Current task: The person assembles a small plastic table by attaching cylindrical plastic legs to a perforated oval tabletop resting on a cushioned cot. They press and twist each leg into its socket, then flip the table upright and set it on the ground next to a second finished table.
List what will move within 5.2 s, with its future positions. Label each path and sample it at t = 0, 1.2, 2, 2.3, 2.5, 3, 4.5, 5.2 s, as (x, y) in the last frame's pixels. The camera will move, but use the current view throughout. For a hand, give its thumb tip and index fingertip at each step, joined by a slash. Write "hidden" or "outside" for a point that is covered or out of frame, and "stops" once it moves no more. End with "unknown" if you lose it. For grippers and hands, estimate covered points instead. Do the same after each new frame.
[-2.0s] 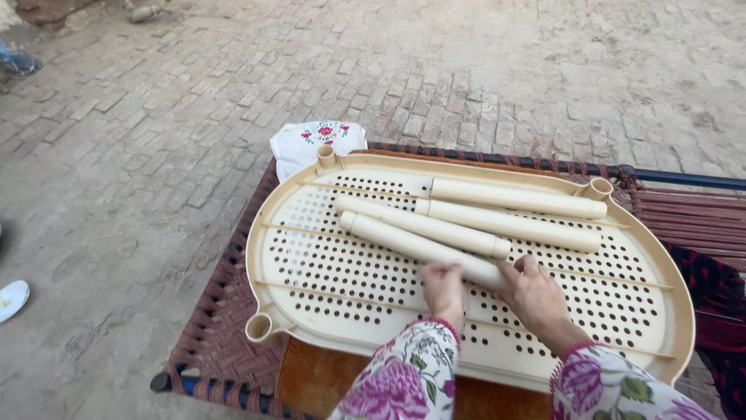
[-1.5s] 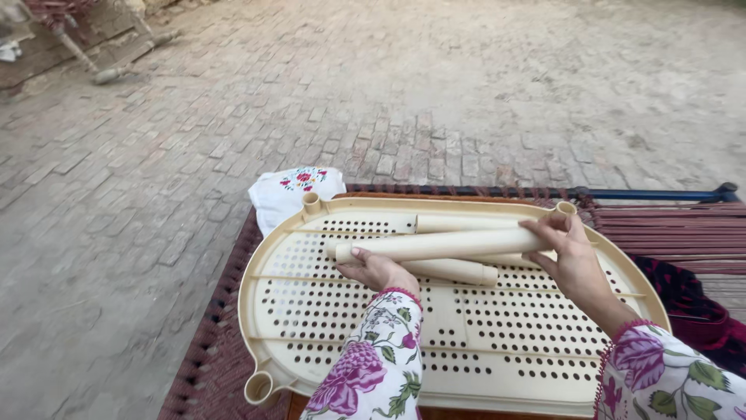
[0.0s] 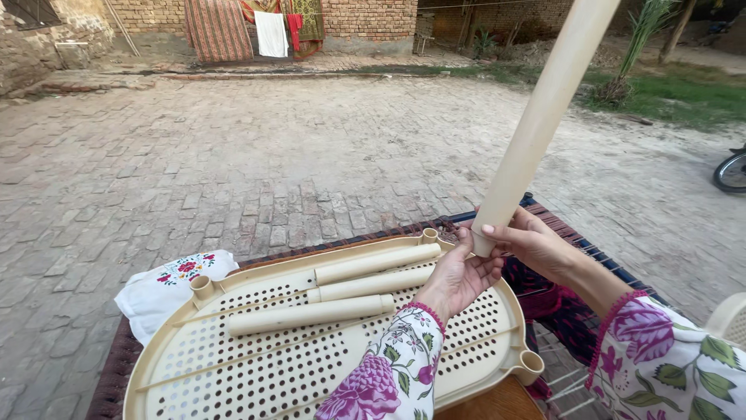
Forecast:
cream cylindrical plastic table leg: (543, 117) (579, 300) (595, 292) (606, 296) (607, 291) (590, 293) (585, 313) (580, 317)
left hand: (462, 228)/(491, 242) (429, 375)/(427, 350) (430, 375)/(431, 349) (429, 376)/(429, 351) (428, 375)/(429, 349) (426, 376)/(429, 348) (419, 384)/(421, 354) (418, 384)/(419, 355)
right hand: (487, 227)/(479, 211) (512, 349)/(516, 336) (539, 360)/(541, 345) (535, 364)/(561, 358) (528, 356)/(558, 354) (569, 312)/(528, 323) (586, 332)/(547, 344) (565, 319)/(535, 352)

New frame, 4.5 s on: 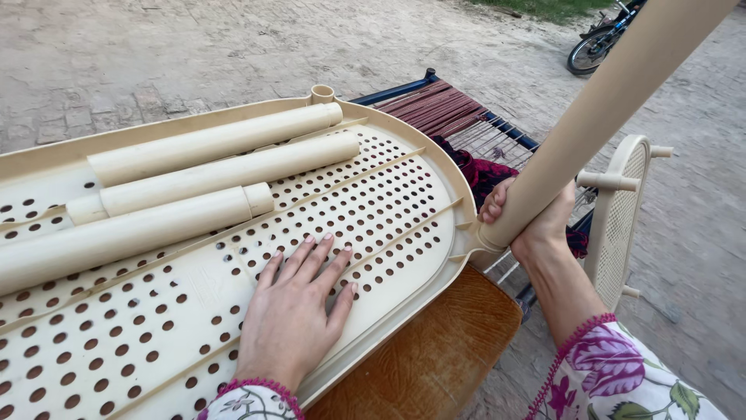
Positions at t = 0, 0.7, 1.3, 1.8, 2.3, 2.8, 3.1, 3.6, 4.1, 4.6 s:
cream cylindrical plastic table leg: (592, 119) (594, 121) (598, 116) (592, 117) (604, 122) (582, 131) (587, 130) (578, 131) stops
left hand: (355, 285)/(350, 245) (352, 286)/(347, 246) (347, 288)/(342, 246) (342, 289)/(339, 246) (337, 293)/(335, 249) (336, 298)/(334, 253) (333, 294)/(331, 249) (331, 297)/(329, 252) stops
right hand: (565, 163)/(517, 191) (541, 151)/(507, 202) (568, 174)/(511, 194) (557, 184)/(516, 188) (554, 195)/(514, 201) (516, 157)/(503, 211) (561, 200)/(514, 198) (517, 161)/(498, 203) (510, 180)/(480, 217) (551, 193)/(505, 194)

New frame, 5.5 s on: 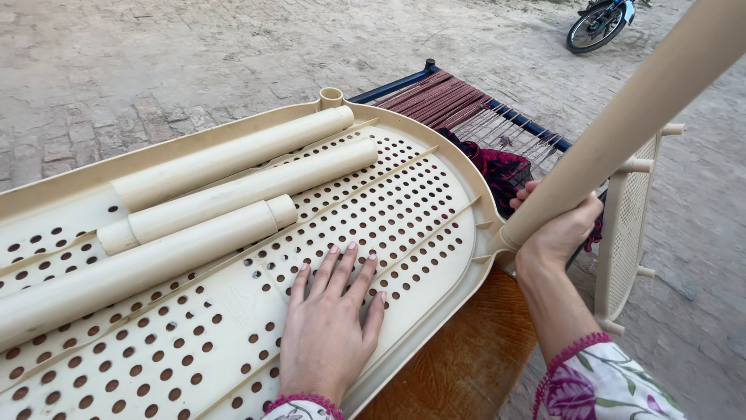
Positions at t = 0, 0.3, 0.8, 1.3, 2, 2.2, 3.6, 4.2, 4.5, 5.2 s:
cream cylindrical plastic table leg: (629, 120) (629, 126) (641, 119) (642, 120) (520, 227) (520, 227) (520, 227) (520, 227) (520, 227) hidden
cream cylindrical plastic table leg: (140, 262) (140, 262) (140, 262) (140, 262) (140, 262) (140, 262) (174, 249) (325, 102) (335, 50) outside
left hand: (381, 294)/(371, 251) (380, 297)/(370, 253) (382, 297)/(373, 254) (383, 298)/(374, 255) (376, 285)/(360, 240) (358, 286)/(345, 232) (157, 286)/(98, 259) (312, 191)/(270, 182) (341, 164)/(309, 145) (323, 62)/(294, 64)
right hand: (595, 190)/(547, 184) (569, 146)/(528, 208) (598, 162)/(544, 202) (627, 168)/(551, 189) (437, 223)/(497, 205) (377, 239)/(418, 202) (364, 238)/(402, 202) (363, 242)/(406, 203) (364, 245)/(407, 205) (336, 67)/(345, 33)

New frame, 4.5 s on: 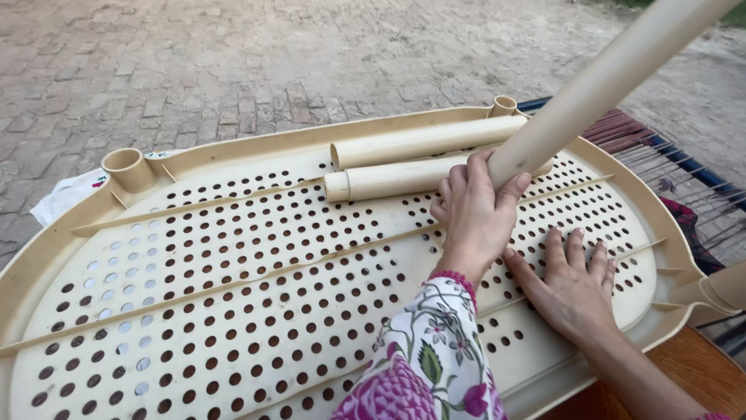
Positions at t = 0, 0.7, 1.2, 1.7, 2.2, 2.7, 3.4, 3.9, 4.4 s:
cream cylindrical plastic table leg: (618, 68) outside (570, 2) (564, 24) (560, 9) (550, 6) (431, 20) (486, 51) (591, 39)
left hand: (529, 174)/(491, 151) (532, 75)/(487, 74) (475, 117)/(452, 101) (497, 134)/(472, 142) (503, 125)/(466, 122) (498, 89)/(470, 91) (441, 14)/(394, 3) (402, 57)/(361, 65) (480, 106)/(464, 84)
right hand: (510, 257)/(559, 229) (534, 82)/(548, 50) (527, 53)/(551, 34) (520, 72)/(543, 52) (507, 94)/(512, 77) (505, 93)/(512, 82) (499, 105)/(506, 68) (522, 71)/(552, 64) (545, 59)/(589, 34)

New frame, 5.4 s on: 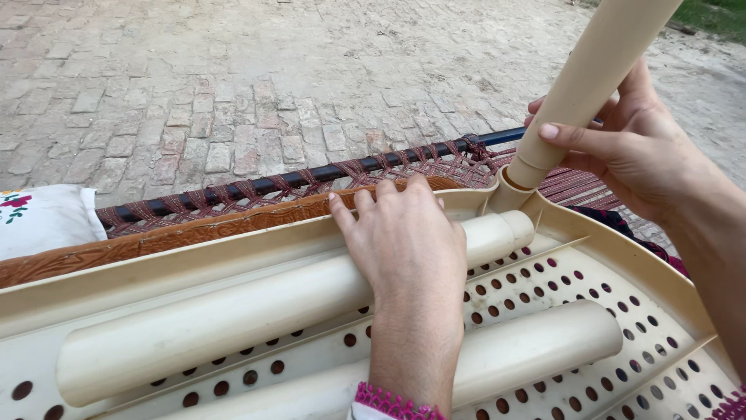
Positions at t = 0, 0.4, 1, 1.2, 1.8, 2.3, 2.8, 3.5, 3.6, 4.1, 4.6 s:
cream cylindrical plastic table leg: (612, 47) (607, 58) (605, 59) (607, 56) (610, 54) (627, 39) (621, 40) (640, 29) (632, 34) (635, 43) (638, 50)
left hand: (434, 211)/(416, 204) (430, 203)/(415, 187) (429, 204)/(413, 188) (426, 204)/(410, 189) (432, 205)/(417, 197) (394, 238)/(404, 188) (475, 225)/(421, 174) (452, 247)/(423, 183) (454, 253)/(421, 182) (464, 255)/(431, 184) (467, 254)/(435, 186)
right hand: (548, 134)/(588, 45) (541, 145)/(573, 63) (509, 136)/(551, 110) (667, 80)/(537, 104) (617, 94)/(532, 120) (580, 65)/(545, 122) (624, 56)/(544, 93) (654, 67)/(556, 97) (639, 66)/(556, 92) (618, 78)/(554, 117) (582, 55)/(556, 120)

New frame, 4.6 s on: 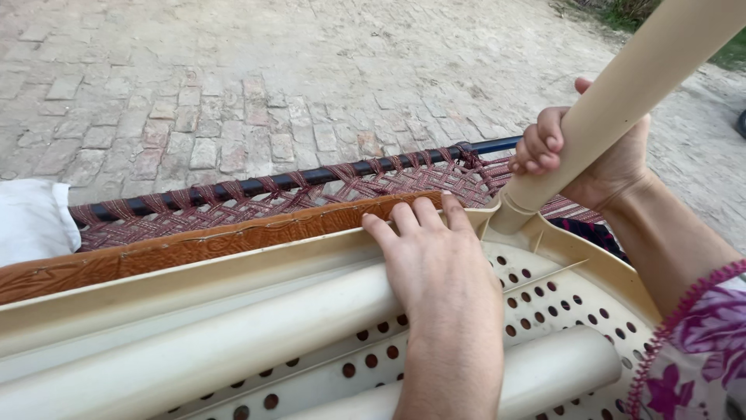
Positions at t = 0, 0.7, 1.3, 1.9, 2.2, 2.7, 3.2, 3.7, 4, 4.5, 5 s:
cream cylindrical plastic table leg: (641, 76) (642, 70) (633, 82) (623, 94) (623, 89) (639, 77) (643, 71) (638, 78) (631, 82) (636, 86) (649, 79)
left hand: (469, 266)/(439, 197) (472, 268)/(440, 195) (470, 272)/(437, 196) (449, 277)/(435, 195) (444, 277)/(432, 201) (448, 273)/(435, 201) (449, 268)/(436, 197) (460, 262)/(437, 199) (462, 258)/(438, 195) (469, 274)/(439, 198) (468, 265)/(442, 201)
right hand: (587, 77)/(559, 139) (594, 86)/(553, 129) (611, 94)/(555, 123) (648, 120)/(556, 121) (655, 108)/(556, 111) (632, 118)/(553, 124) (610, 118)/(544, 136) (569, 98)/(551, 147) (608, 115)/(549, 136) (638, 127)/(562, 135) (631, 101)/(567, 128)

